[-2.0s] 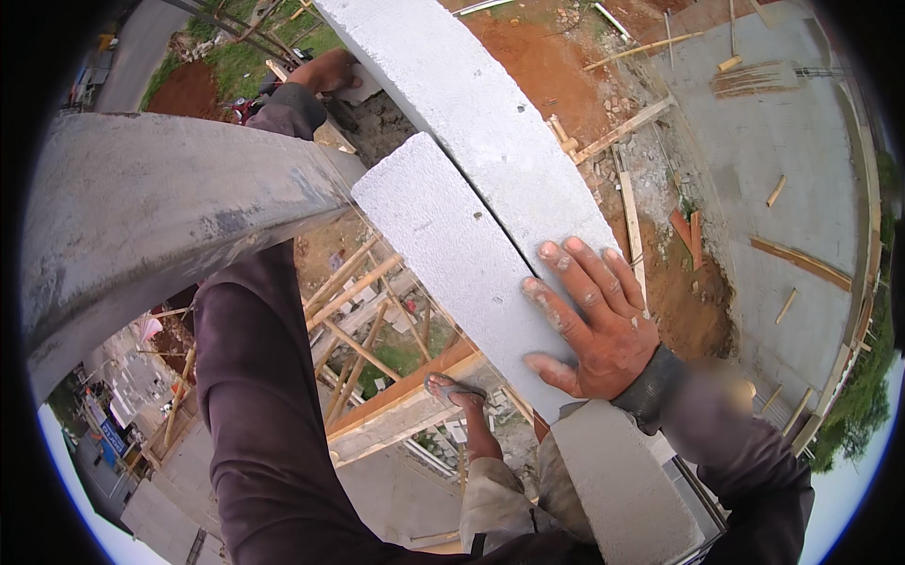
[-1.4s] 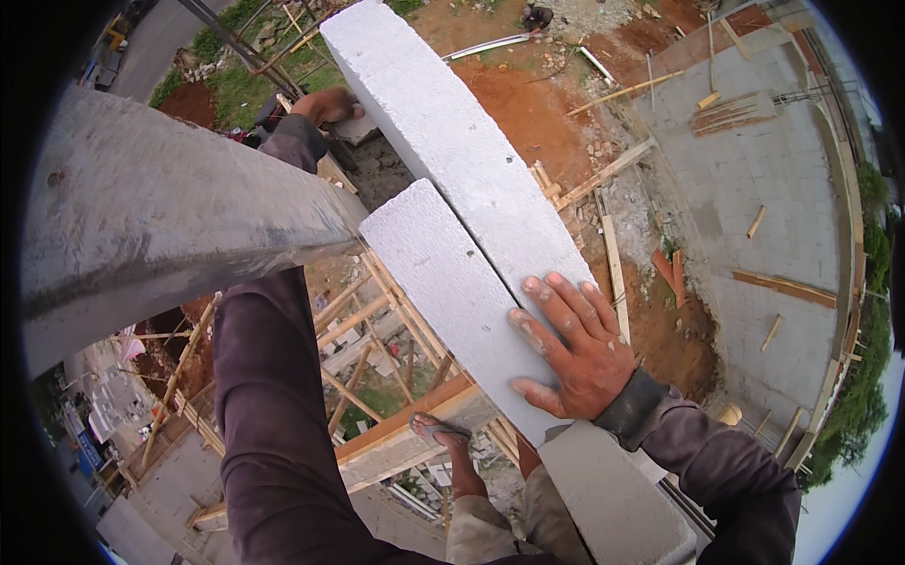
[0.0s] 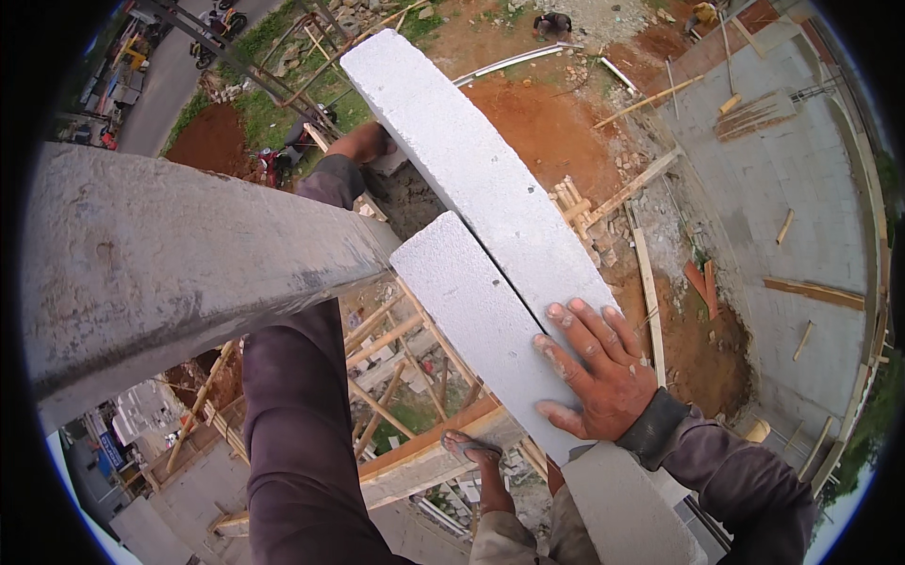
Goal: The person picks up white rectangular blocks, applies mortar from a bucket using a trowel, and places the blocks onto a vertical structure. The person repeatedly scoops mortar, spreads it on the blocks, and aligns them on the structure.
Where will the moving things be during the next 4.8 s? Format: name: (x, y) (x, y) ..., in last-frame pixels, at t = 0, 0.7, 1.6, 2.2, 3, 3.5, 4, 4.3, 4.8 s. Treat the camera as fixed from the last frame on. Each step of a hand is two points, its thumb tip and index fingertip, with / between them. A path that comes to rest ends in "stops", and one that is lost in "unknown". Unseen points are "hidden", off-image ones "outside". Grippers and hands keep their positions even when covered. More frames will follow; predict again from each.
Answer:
left hand: (396, 146)/(397, 133) (383, 158)/(381, 140) (395, 142)/(389, 129) (353, 119)/(356, 111) (434, 510)/(432, 499) outside/(440, 563) outside outside outside
right hand: (546, 406)/(545, 342) (547, 407)/(545, 343) (552, 404)/(548, 341) (550, 396)/(547, 330) (567, 353)/(557, 300) (621, 288)/(585, 247) (459, 373)/(470, 363) (425, 433)/(419, 416) (367, 518)/(362, 508)

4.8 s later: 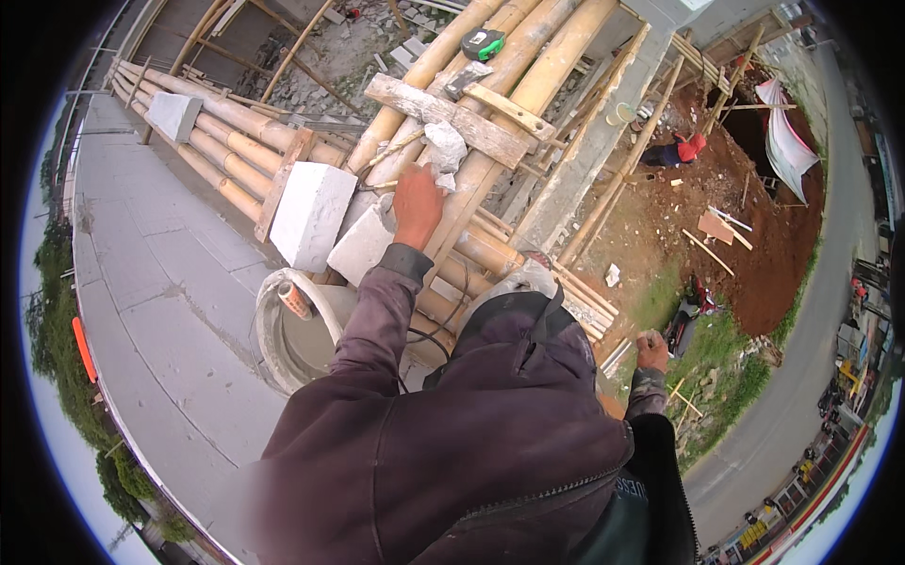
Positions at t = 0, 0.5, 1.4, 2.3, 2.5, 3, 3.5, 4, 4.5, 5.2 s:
round-bladed mortar trowel: (296, 304) (296, 304) (296, 304) (296, 304) (308, 304) (274, 308) (288, 378) (538, 558) (639, 535) (648, 533)
small white block fragment: (443, 182) (611, 247) (622, 260) (628, 385) (607, 400) (586, 392) (609, 347) (652, 245) hidden hidden
left hand: (445, 192)/(431, 175) (612, 240)/(618, 223) (634, 266)/(632, 263) (622, 379)/(621, 390) (602, 392)/(599, 402) (582, 382)/(579, 392) (602, 335)/(603, 344) (645, 237)/(653, 245) (588, 154)/(593, 152) (558, 201)/(565, 195)
right hand: (639, 337)/(640, 339) (614, 433)/(611, 436) (583, 482)/(581, 481) (254, 300)/(246, 277) (301, 287)/(288, 275) (251, 253)/(245, 248) (252, 320)/(260, 309) (516, 557)/(515, 544) (637, 531)/(634, 533) (641, 527)/(642, 528)

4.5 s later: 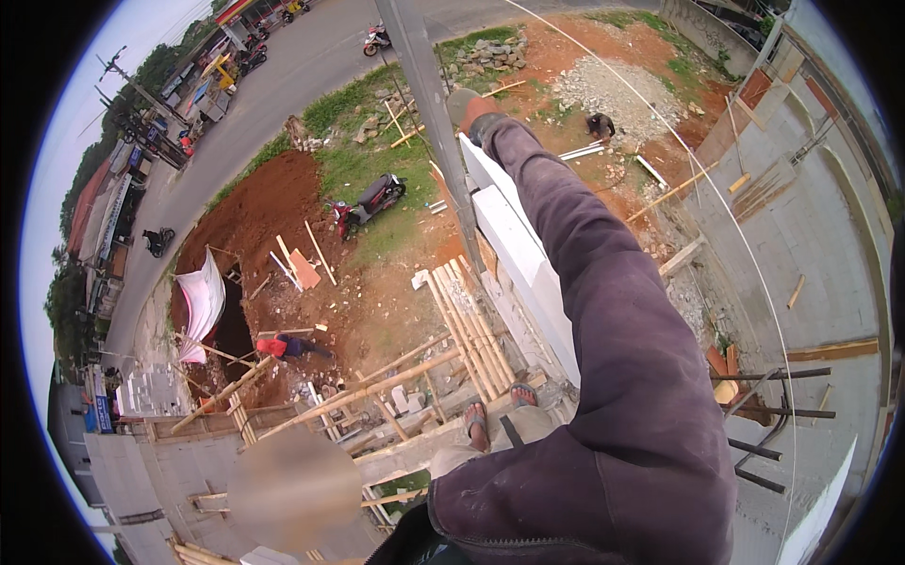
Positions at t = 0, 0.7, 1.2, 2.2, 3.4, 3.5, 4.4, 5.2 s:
round-bladed mortar trowel: (464, 106) (452, 96) (468, 128) (493, 130) hidden hidden hidden hidden
small white block fragment: hidden hidden hidden hidden (458, 383) (457, 388) (453, 421) (456, 173)
left hand: (387, 525)/(382, 519) (425, 516)/(418, 511) (431, 533)/(424, 529) (408, 548)/(396, 541) (462, 391)/(463, 375) (461, 394)/(461, 379) (451, 418)/(446, 412) (455, 174)/(452, 165)
right hand: (464, 124)/(470, 117) (458, 117)/(459, 111) (468, 152)/(469, 143) (498, 140)/(497, 148) (634, 550)/(636, 546) (630, 519)/(631, 514) (540, 259)/(537, 230) (539, 271)/(536, 240)

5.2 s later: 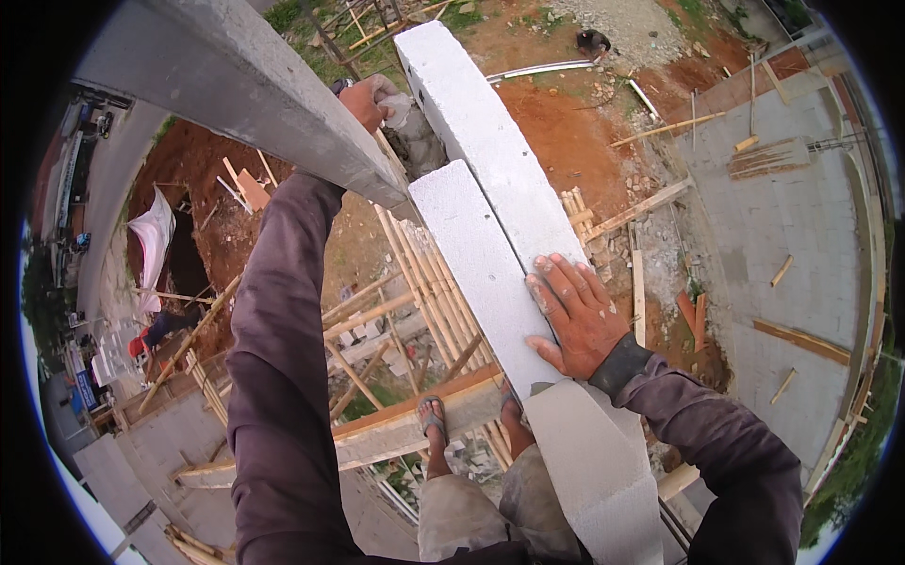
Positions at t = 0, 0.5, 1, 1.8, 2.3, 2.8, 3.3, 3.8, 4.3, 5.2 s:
long white rectangular block: (492, 153) (492, 153) (492, 153) (492, 153) (492, 153) (492, 153) (492, 153) (492, 153) (492, 153) (542, 268)
small white block fragment: (396, 107) (416, 130) (421, 135) (420, 129) (416, 128) (419, 127) (423, 132) (427, 135) (425, 138) hidden
left hand: (393, 110)/(388, 93) (406, 129)/(412, 116) (416, 133)/(408, 122) (420, 138)/(419, 127) (417, 135)/(424, 121) (424, 134)/(422, 125) (414, 144)/(431, 140) (417, 142)/(421, 143) (290, 148)/(292, 136) (543, 233)/(553, 190)

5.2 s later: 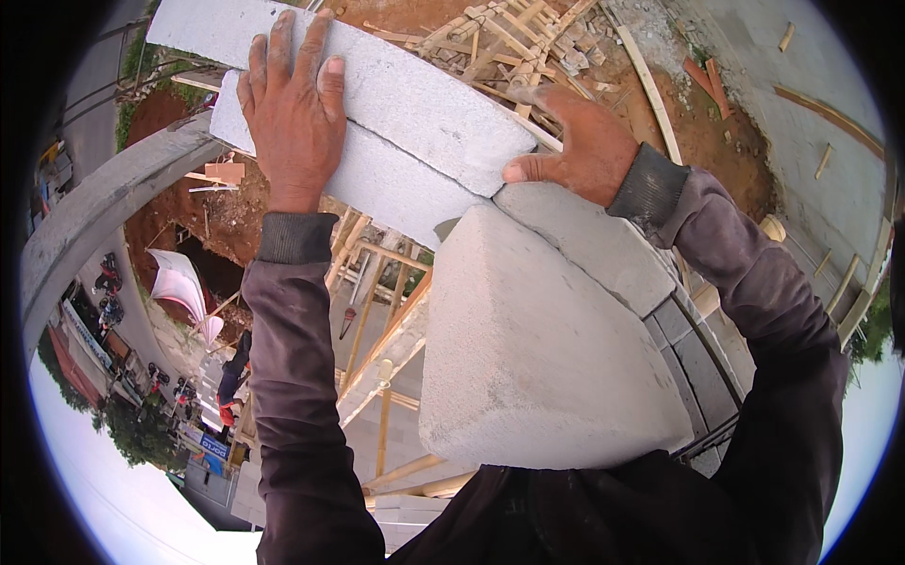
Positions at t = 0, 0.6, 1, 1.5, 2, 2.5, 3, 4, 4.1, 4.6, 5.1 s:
round-bladed mortar trowel: hidden hidden hidden hidden hidden hidden hidden hidden hidden (629, 556) (646, 461)
long white rectangular block: (389, 92) (376, 72) (360, 58) (371, 72) (368, 69) (358, 65) (414, 97) (214, 96) stops
left hand: (345, 62)/(334, 13) (282, 15)/outside outside outside outside outside/(186, 3) (429, 19)/outside (418, 345)/(406, 340) (418, 376)/(407, 374) (362, 338)/(353, 334) (392, 300)/(384, 290)
right hand: (500, 170)/(518, 96) (501, 166)/(517, 129) (496, 164)/(525, 130) (504, 167)/(525, 128) (506, 162)/(527, 120) (509, 164)/(524, 123) (506, 159)/(522, 118) (539, 97)/(546, 80) (567, 50)/(582, 35) (555, 510)/(572, 500) (641, 456)/(649, 456)

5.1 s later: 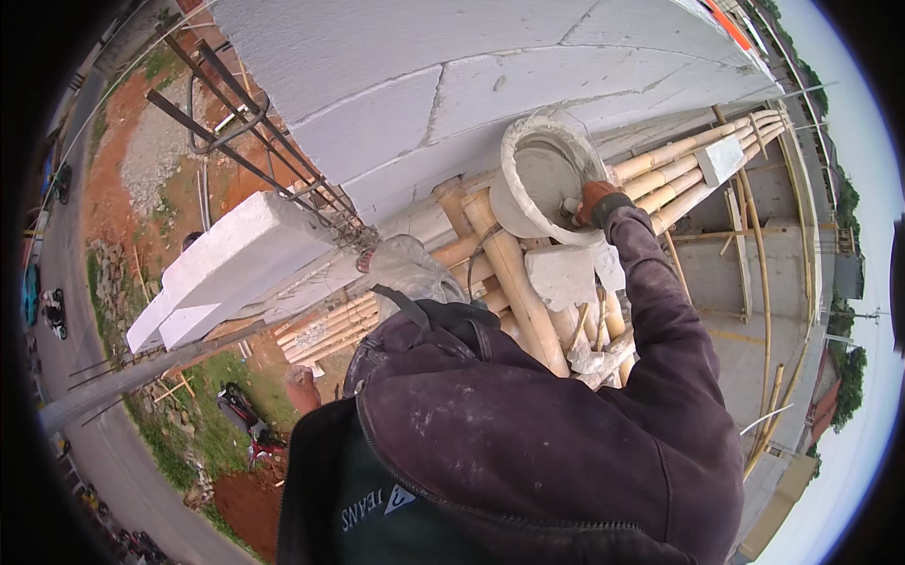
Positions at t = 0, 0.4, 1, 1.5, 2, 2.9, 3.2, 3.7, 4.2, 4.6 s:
round-bladed mortar trowel: (574, 206) (598, 173) (591, 182) (113, 322) (114, 344) (116, 365) (127, 348) (103, 353) (343, 263) (593, 182)
left hand: (306, 368)/(300, 369) (314, 358)/(310, 358) (341, 373)/(336, 376) (438, 461)/(438, 466) (526, 426)/(530, 427) (533, 410)/(537, 411) (530, 411)/(535, 411) (462, 465)/(463, 467) (323, 437)/(321, 439) (324, 307)/(319, 305)
right hand: (580, 212)/(593, 201) (640, 198)/(642, 192) (642, 223)/(632, 220) (157, 279)/(166, 269) (132, 357)/(131, 357) (134, 353)/(132, 353) (139, 341)/(137, 336) (128, 318)/(129, 316) (448, 273)/(419, 237) (610, 209)/(607, 199)

